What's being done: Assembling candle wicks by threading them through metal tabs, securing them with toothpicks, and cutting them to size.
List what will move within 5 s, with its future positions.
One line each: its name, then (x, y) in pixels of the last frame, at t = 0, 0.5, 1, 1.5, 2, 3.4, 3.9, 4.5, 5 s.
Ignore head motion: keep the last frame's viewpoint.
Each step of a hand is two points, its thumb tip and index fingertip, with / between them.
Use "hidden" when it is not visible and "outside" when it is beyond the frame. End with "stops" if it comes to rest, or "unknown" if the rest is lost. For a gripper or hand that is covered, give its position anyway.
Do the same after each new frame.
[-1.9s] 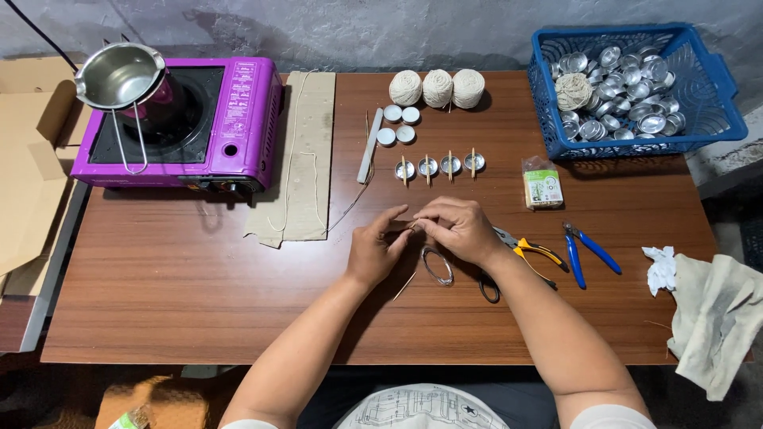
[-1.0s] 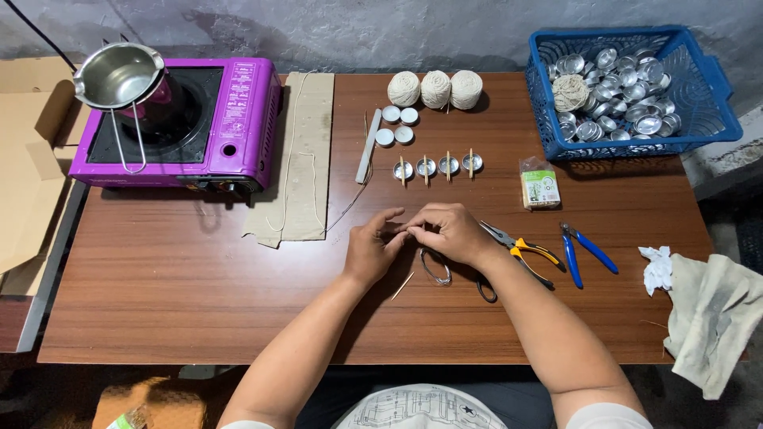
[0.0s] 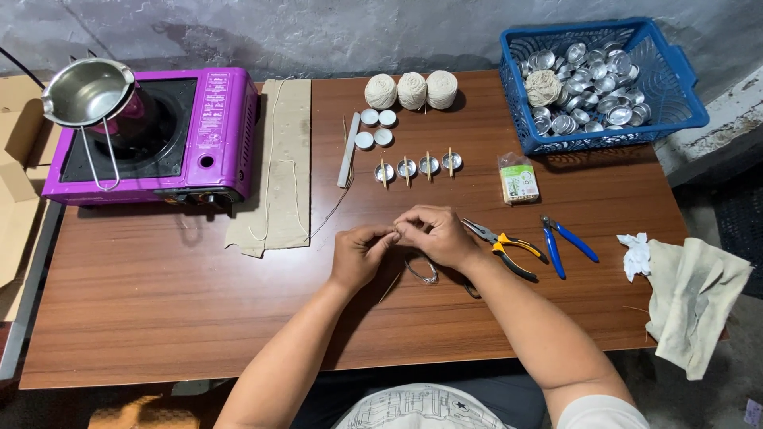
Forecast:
white wick string: (293, 162) (293, 162) (293, 162) (293, 162) (290, 165) (383, 304) (381, 303) (403, 309) (415, 298)
pair of wooden toothpicks: (395, 231) (373, 217) (385, 227) (368, 236) (352, 245) stops
crossed pair of wooden toothpicks: hidden (374, 218) (388, 225) (389, 237) (382, 240) stops
left hand: (397, 235)/(398, 229) (379, 222)/(380, 220) (390, 234)/(390, 231) (386, 246)/(383, 239) (309, 218)/(298, 224) (363, 300)/(359, 294) (338, 304)/(343, 282) (400, 315)/(403, 309) (406, 302)/(409, 299)
right hand: (397, 225)/(396, 230) (428, 217)/(422, 215) (532, 166)/(526, 162) (508, 171)/(505, 168) (501, 174)/(496, 172) (404, 313)/(403, 329) (417, 304)/(414, 315) (411, 308)/(414, 317) (427, 291)/(424, 304)

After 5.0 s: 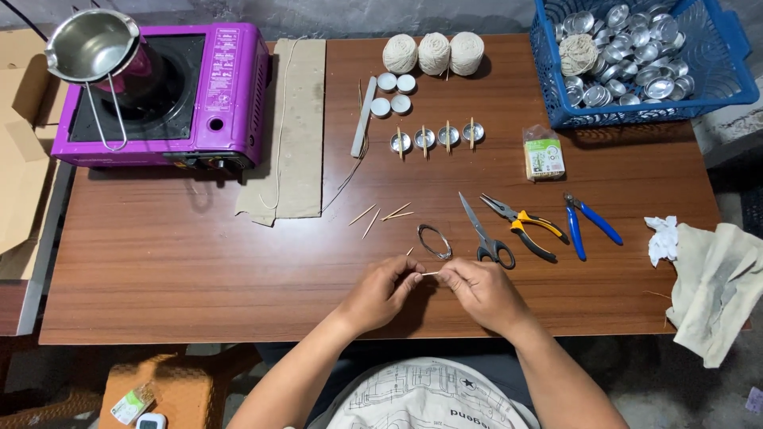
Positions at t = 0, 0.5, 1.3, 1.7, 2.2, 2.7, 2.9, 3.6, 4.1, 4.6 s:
black-handled scissors: (485, 236) (483, 236) (505, 272) (435, 305) (422, 286) (415, 281) (416, 274) stops
white wick string: (430, 274) (426, 266) (374, 238) (383, 235) (372, 225) (373, 227) (375, 227) (384, 227) stops
left hand: (419, 278)/(422, 275) (416, 275)/(415, 272) (387, 250)/(385, 256) (376, 214)/(375, 226) (384, 233)/(384, 224) (384, 231)/(365, 229) (386, 236)/(367, 232) (379, 240)/(398, 240) (383, 240)/(398, 239) (379, 242)/(389, 250)
right hand: (441, 268)/(437, 280) (483, 260)/(490, 241) (514, 300)/(505, 271) (460, 337)/(427, 308) (430, 314)/(411, 295) (435, 305)/(411, 300) (433, 291)/(409, 289) (431, 293)/(407, 284) (431, 296)/(406, 283) (431, 301)/(407, 284)

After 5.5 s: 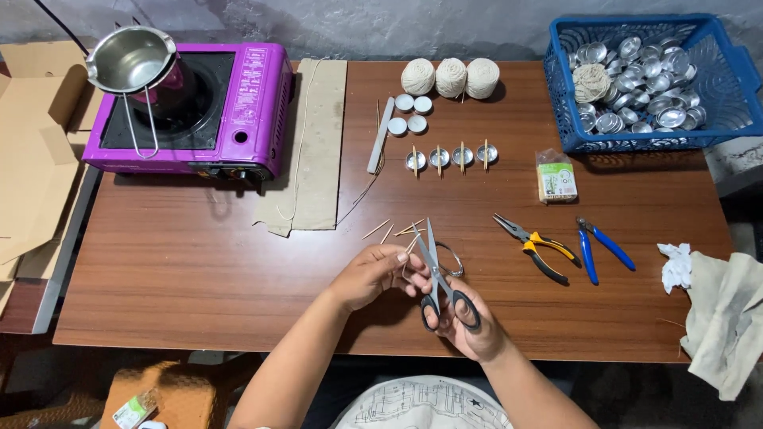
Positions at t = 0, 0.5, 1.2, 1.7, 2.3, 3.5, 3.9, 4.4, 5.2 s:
black-handled scissors: (436, 274) (439, 272) (442, 271) (449, 267) (447, 260) (442, 266) (431, 273) (430, 274) (439, 263)
left hand: (407, 255)/(422, 270) (405, 257)/(416, 269) (400, 253)/(383, 267) (406, 253)/(412, 265) (404, 258)/(416, 262) (404, 254)/(408, 254) (416, 267)/(413, 260) (414, 261)/(418, 255) (409, 262)/(422, 263)
right hand: (459, 305)/(421, 279) (461, 300)/(427, 287) (464, 303)/(430, 287) (474, 294)/(433, 277) (472, 286)/(433, 271) (468, 288)/(428, 275) (455, 298)/(417, 284) (454, 301)/(414, 286) (465, 284)/(423, 274)

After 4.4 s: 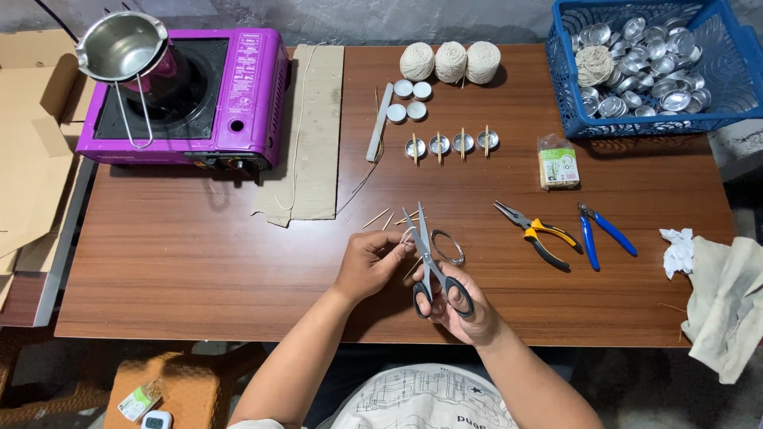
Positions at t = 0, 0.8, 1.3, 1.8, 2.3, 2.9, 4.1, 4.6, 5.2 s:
black-handled scissors: (428, 261) (437, 250) (440, 246) (443, 260) (509, 264) (503, 254) (509, 259) stops
white wick string: (407, 236) (411, 235) (415, 239) (414, 241) (381, 233) (366, 237) (408, 255) (416, 249) (417, 250)
left hand: (413, 249)/(416, 243) (407, 250)/(420, 251) (414, 261)/(423, 254) (414, 256)/(418, 252) (377, 244)/(380, 239) (350, 238)/(353, 237) (382, 234)/(376, 215) (372, 226)/(367, 225) (368, 228)/(362, 222)
right hand: (452, 288)/(413, 274) (463, 271)/(421, 262) (468, 267)/(425, 260) (449, 283)/(430, 269) (521, 291)/(523, 264) (507, 281)/(502, 259) (418, 259)/(413, 262) (423, 252)/(420, 254) (425, 253)/(422, 255)

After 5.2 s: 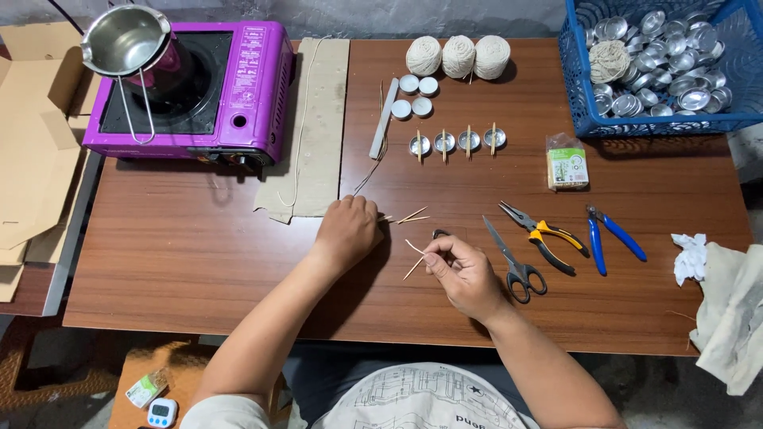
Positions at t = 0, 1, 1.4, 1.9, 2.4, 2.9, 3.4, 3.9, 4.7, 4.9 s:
white wick string: (418, 250) (423, 248) (435, 256) (445, 267) (431, 240) (425, 253) (424, 257) (423, 263) (426, 258) (430, 253)
pair of wooden toothpicks: (384, 217) hidden hidden (399, 228) (414, 246) (417, 255) (421, 262) (421, 268) (422, 259) (422, 259)
left hand: (371, 225)/(365, 219) (416, 258)/(420, 254) (401, 242)/(409, 236) (398, 236)/(398, 228) (417, 263)/(420, 255) (418, 272)/(422, 264) (419, 279)/(425, 272) (417, 285)/(425, 278) (421, 274)/(425, 266) (423, 273)/(427, 263)
right hand: (426, 253)/(423, 255) (416, 250)/(413, 247) (417, 256)/(423, 231) (425, 262)/(425, 253) (443, 249)/(429, 232) (432, 253)/(426, 252) (429, 251)/(421, 245) (430, 256)/(419, 255) (421, 262)/(424, 259) (426, 262)/(436, 244)

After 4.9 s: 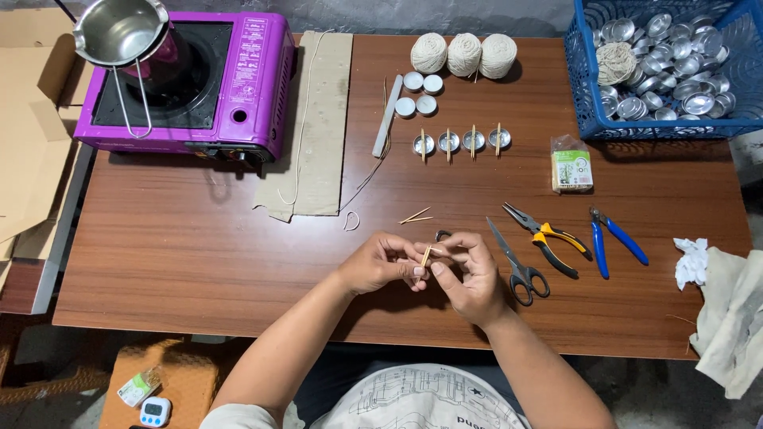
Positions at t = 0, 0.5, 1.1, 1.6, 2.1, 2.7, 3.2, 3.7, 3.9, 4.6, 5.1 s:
white wick string: (433, 254) (427, 258) (417, 261) (418, 260) (419, 260) (425, 256) (424, 263) (423, 273) (424, 273) (417, 244) (423, 254)
left hand: (425, 273)/(429, 264) (426, 272)/(429, 263) (422, 259)/(425, 250) (422, 260)/(425, 250) (422, 257)/(422, 248) (422, 258)/(422, 249) (426, 271)/(428, 261) (428, 272)/(430, 262) (429, 272)/(432, 263) (426, 263)/(429, 258) (425, 266)/(426, 264)
right hand: (430, 263)/(439, 245) (426, 254)/(426, 253) (424, 269)/(435, 238) (429, 250)/(422, 245) (433, 252)/(422, 244) (435, 254)/(422, 245) (432, 253)/(421, 244) (426, 251)/(423, 259) (428, 251)/(425, 259) (432, 251)/(424, 249) (435, 249)/(429, 256)

